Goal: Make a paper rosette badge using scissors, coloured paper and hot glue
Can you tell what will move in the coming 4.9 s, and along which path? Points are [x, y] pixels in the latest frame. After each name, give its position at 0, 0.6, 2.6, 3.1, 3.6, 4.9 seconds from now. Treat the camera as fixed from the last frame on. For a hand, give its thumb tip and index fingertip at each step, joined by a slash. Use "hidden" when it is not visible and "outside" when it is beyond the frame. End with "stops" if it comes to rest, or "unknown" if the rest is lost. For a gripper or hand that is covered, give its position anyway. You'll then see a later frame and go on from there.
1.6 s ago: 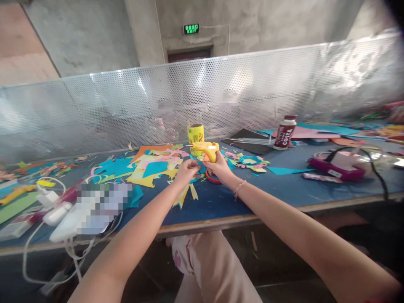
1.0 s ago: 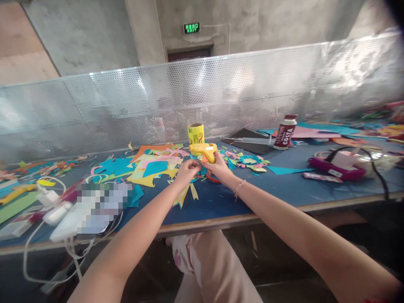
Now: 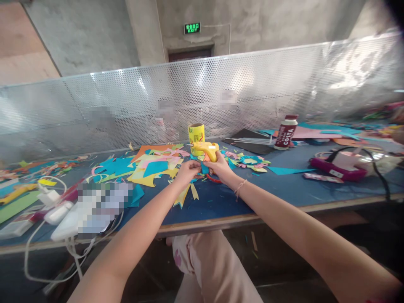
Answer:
yellow hot glue gun: [208, 149] [206, 152] [251, 147] hidden hidden [295, 162]
left hand: [204, 169]/[201, 167] [184, 163]/[185, 162] [180, 158]/[180, 157] [183, 158]/[184, 157] [189, 162]/[192, 162] [187, 157]/[186, 157]
right hand: [203, 162]/[209, 156] [203, 161]/[213, 155] [247, 152]/[251, 156] unknown

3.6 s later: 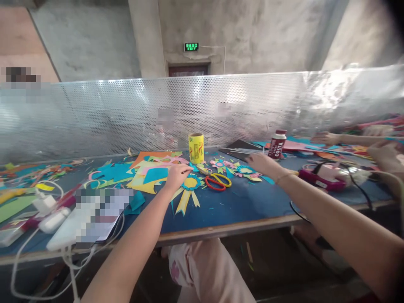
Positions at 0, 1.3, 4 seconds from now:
small blue paper piece: hidden [191, 164] [204, 157]
left hand: [190, 170]/[194, 170] [189, 165]/[188, 165] [186, 173]/[183, 169]

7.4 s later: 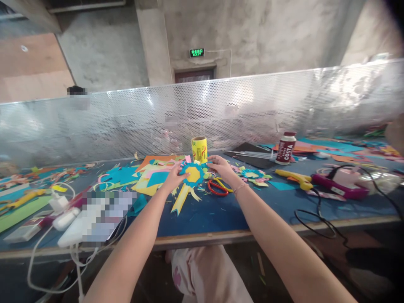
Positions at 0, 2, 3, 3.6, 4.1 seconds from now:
right hand: [206, 165]/[208, 160] [204, 168]/[205, 163] [202, 166]/[202, 161] [197, 169]/[199, 164] [199, 168]/[202, 158]

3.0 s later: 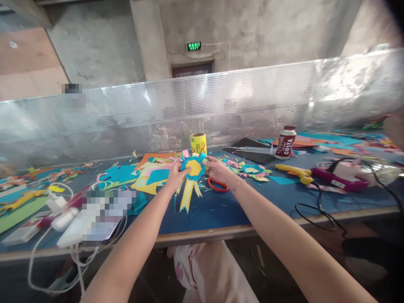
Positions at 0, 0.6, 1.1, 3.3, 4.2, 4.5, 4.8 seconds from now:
blue and yellow paper rosette: [193, 173] [193, 175] [193, 176] [189, 186] [189, 186] [189, 186] [189, 180]
left hand: [192, 168]/[189, 160] [189, 165]/[186, 162] [188, 164]/[185, 161] [190, 173]/[186, 168] [180, 169]/[177, 171] unknown
right hand: [202, 162]/[202, 158] [197, 166]/[198, 160] [198, 165]/[201, 155] [203, 168]/[201, 158] [200, 172]/[201, 170] [196, 181]/[198, 177] [199, 169]/[201, 165]

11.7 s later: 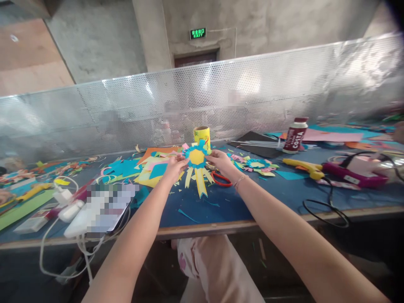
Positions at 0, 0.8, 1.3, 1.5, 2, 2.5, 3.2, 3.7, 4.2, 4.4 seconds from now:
blue and yellow paper rosette: [197, 162] [164, 146] [151, 147] [149, 147] [155, 145] [159, 144] stops
red and yellow scissors: [219, 178] [215, 172] [213, 170] [214, 158] [207, 172] [204, 173] stops
small blue paper piece: [201, 143] [151, 132] [137, 135] [134, 136] [138, 135] [144, 132] [145, 133] stops
left hand: [191, 159]/[186, 156] [168, 150]/[164, 153] [153, 151]/[152, 156] [152, 149]/[152, 157] [159, 149]/[157, 153] [164, 147]/[161, 151] stops
right hand: [203, 156]/[207, 157] [213, 173]/[218, 170] [203, 172]/[207, 167] [205, 155]/[210, 151] [195, 170]/[197, 169] [192, 173]/[195, 172] [192, 172]/[196, 173] [191, 172]/[197, 174] stops

